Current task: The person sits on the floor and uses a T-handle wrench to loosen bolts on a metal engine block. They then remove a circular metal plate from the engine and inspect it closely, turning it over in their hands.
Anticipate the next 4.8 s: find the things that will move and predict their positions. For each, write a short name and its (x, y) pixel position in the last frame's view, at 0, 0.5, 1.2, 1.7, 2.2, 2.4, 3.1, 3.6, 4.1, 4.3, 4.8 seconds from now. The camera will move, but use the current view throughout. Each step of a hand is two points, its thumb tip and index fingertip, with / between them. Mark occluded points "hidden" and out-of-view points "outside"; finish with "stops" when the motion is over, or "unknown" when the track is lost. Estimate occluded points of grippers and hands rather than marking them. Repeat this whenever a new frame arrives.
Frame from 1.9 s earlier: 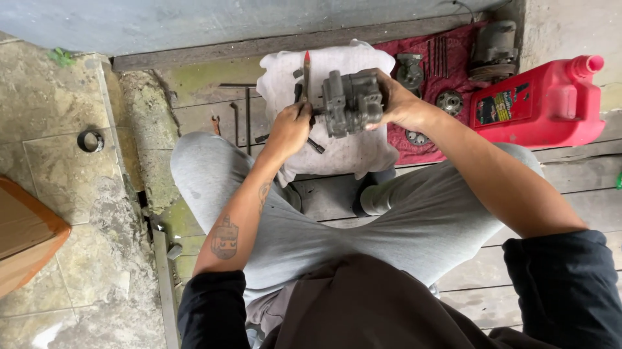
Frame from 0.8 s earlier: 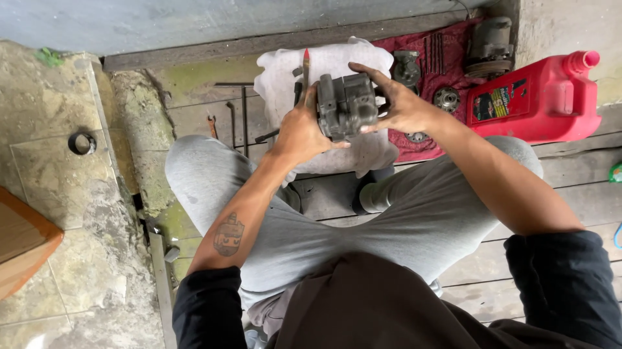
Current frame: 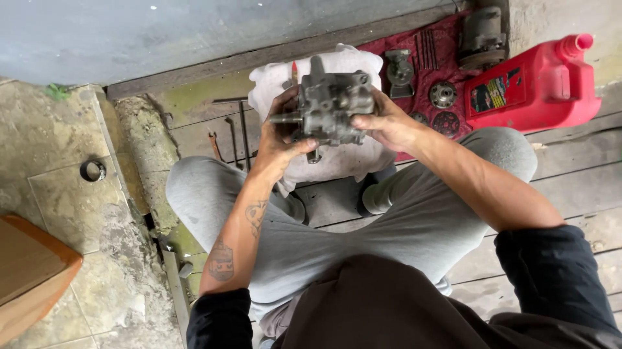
grey metal engine block: (332, 107) (297, 111) (274, 97) (274, 93) (327, 88) (328, 90) (334, 87) (335, 86) (331, 86) stops
left hand: (326, 143)/(303, 88) (266, 110)/(288, 99) (243, 106)/(275, 87) (244, 92)/(270, 78) (280, 85)/(308, 79) (300, 80)/(326, 78) (332, 115)/(315, 80) (334, 116)/(318, 81) (331, 113)/(312, 78) (325, 114)/(301, 70) (245, 70)/(243, 57)
right hand: (345, 120)/(342, 88) (329, 149)/(335, 83) (416, 25)/(426, 30) (383, 80)/(392, 76) (377, 27)/outside (348, 93)/(350, 46) (341, 106)/(353, 51) (340, 108)/(349, 56) (345, 102)/(349, 53) (376, 31)/(386, 15) (397, 72)/(408, 70)

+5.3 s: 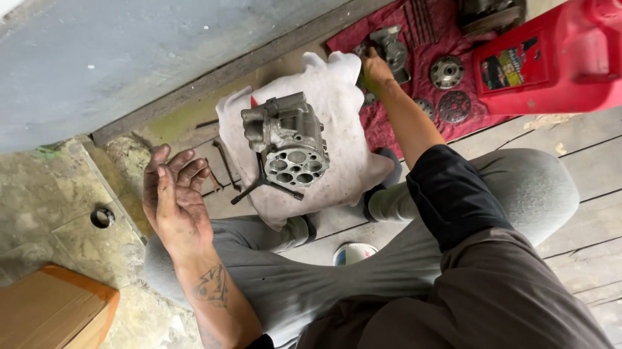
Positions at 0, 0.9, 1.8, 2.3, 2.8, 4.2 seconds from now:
round perforated metal plate: (367, 91) (368, 98) outside outside outside outside
left hand: (162, 173)/(165, 151) (150, 203)/(144, 182) (273, 202)/(272, 177) (269, 221)/(241, 190) (270, 205)/(253, 174) (267, 197)/(250, 160)
right hand: (365, 67)/(362, 62) (395, 73)/(379, 68) (316, 191)/(307, 175) (329, 171)/(316, 182) (308, 193)/(317, 185) (316, 211)/(291, 187)

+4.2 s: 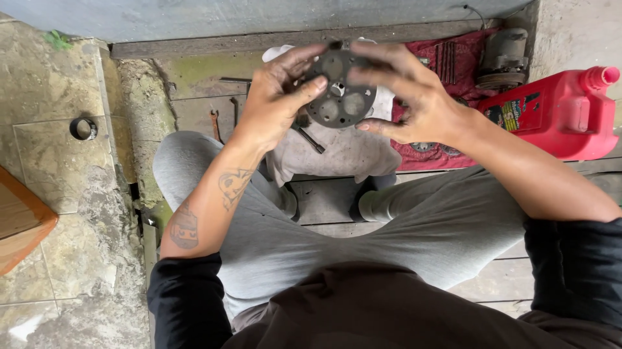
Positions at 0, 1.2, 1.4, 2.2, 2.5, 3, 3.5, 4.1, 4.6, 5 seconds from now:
round perforated metal plate: (338, 89) (347, 95) (348, 95) (358, 87) (358, 89) (358, 87) (346, 114) (345, 110) (353, 85) (390, 97)
left hand: (327, 88)/(326, 48) (334, 116)/(341, 83) (334, 106)/(337, 85) (336, 96)/(338, 83) (335, 94)/(339, 78) (336, 90)/(335, 44) (345, 92)/(340, 91) (322, 113)/(325, 100) (345, 113)/(343, 88) (357, 113)/(352, 78)
right hand: (360, 125)/(356, 80) (374, 105)/(371, 67) (377, 95)/(371, 76) (380, 97)/(378, 57) (380, 100)/(375, 57) (378, 101)/(362, 60) (375, 136)/(355, 108) (372, 115)/(370, 92) (357, 134)/(377, 50) (380, 117)/(366, 97)

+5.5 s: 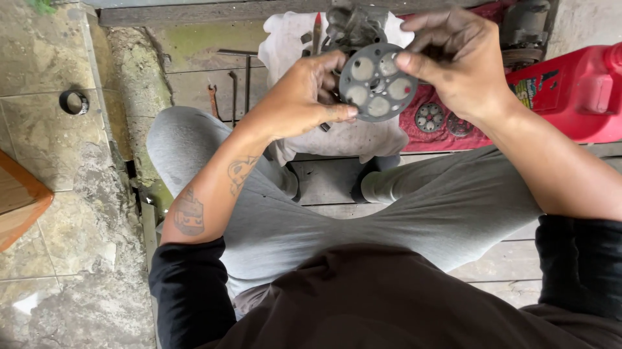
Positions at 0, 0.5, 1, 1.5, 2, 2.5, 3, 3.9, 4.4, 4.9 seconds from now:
round perforated metal plate: (378, 82) (343, 57) (347, 61) (347, 58) (366, 40) (368, 37) (374, 48) (357, 59) (354, 64) (350, 73)
left hand: (353, 105)/(358, 74) (334, 69)/(331, 44) (334, 70)/(330, 52) (333, 64)/(328, 55) (342, 70)/(340, 54) (347, 72)/(345, 56) (288, 20)/(349, 25) (329, 60)/(334, 33) (335, 72)/(338, 27) (331, 79)/(335, 49)
right hand: (396, 67)/(400, 32) (396, 53)/(394, 16) (384, 80)/(379, 35) (382, 77)/(378, 29) (393, 67)/(399, 13) (391, 66)/(400, 1) (394, 60)/(398, 7) (391, 64)/(392, 43) (394, 61)/(387, 55) (385, 83)/(388, 73)

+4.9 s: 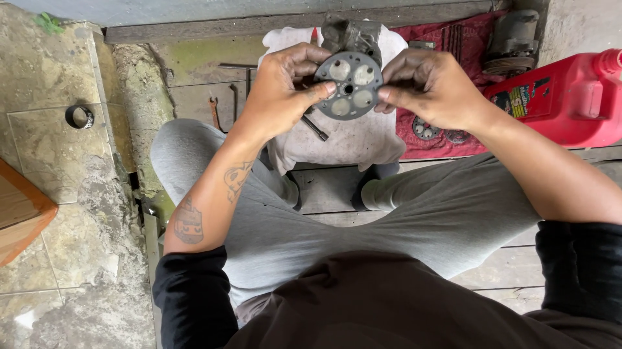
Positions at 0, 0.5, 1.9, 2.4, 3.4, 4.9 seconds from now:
round perforated metal plate: (348, 86) (346, 83) (350, 89) (344, 90) (341, 97) (347, 97)
left hand: (330, 93)/(333, 65) (320, 95)/(327, 57) (331, 92)/(336, 71) (323, 90)/(325, 82) (324, 95)/(328, 88) (329, 94)/(332, 85)
right hand: (383, 95)/(384, 85) (378, 104)/(380, 99) (383, 82)/(375, 72) (381, 83)/(370, 73) (375, 92)/(367, 84) (379, 82)/(372, 77)

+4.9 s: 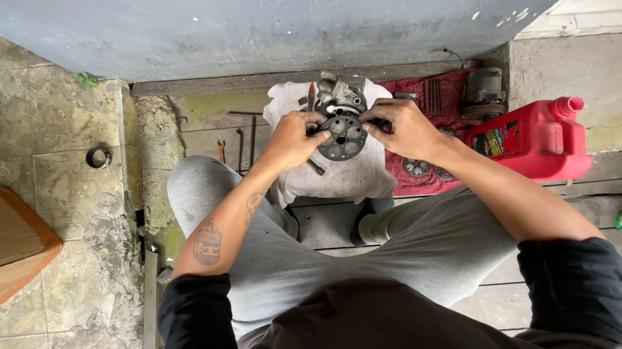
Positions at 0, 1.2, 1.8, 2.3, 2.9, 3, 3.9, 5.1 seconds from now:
round perforated metal plate: (341, 138) (356, 126) (363, 126) (355, 135) (342, 134) (343, 133) (336, 137) (336, 129)
left hand: (325, 135)/(328, 128) (331, 126)/(334, 118) (299, 105)/(307, 92) (323, 129)/(327, 117) (325, 127)/(327, 116) (324, 128)/(326, 118) (318, 131)/(318, 125) (316, 126)/(315, 120)
right hand: (367, 126)/(361, 122) (374, 117)/(364, 97) (375, 121)/(365, 99) (369, 128)/(359, 110) (367, 134)/(363, 120) (365, 136)/(363, 122) (364, 146)/(354, 117) (365, 143)/(351, 109)

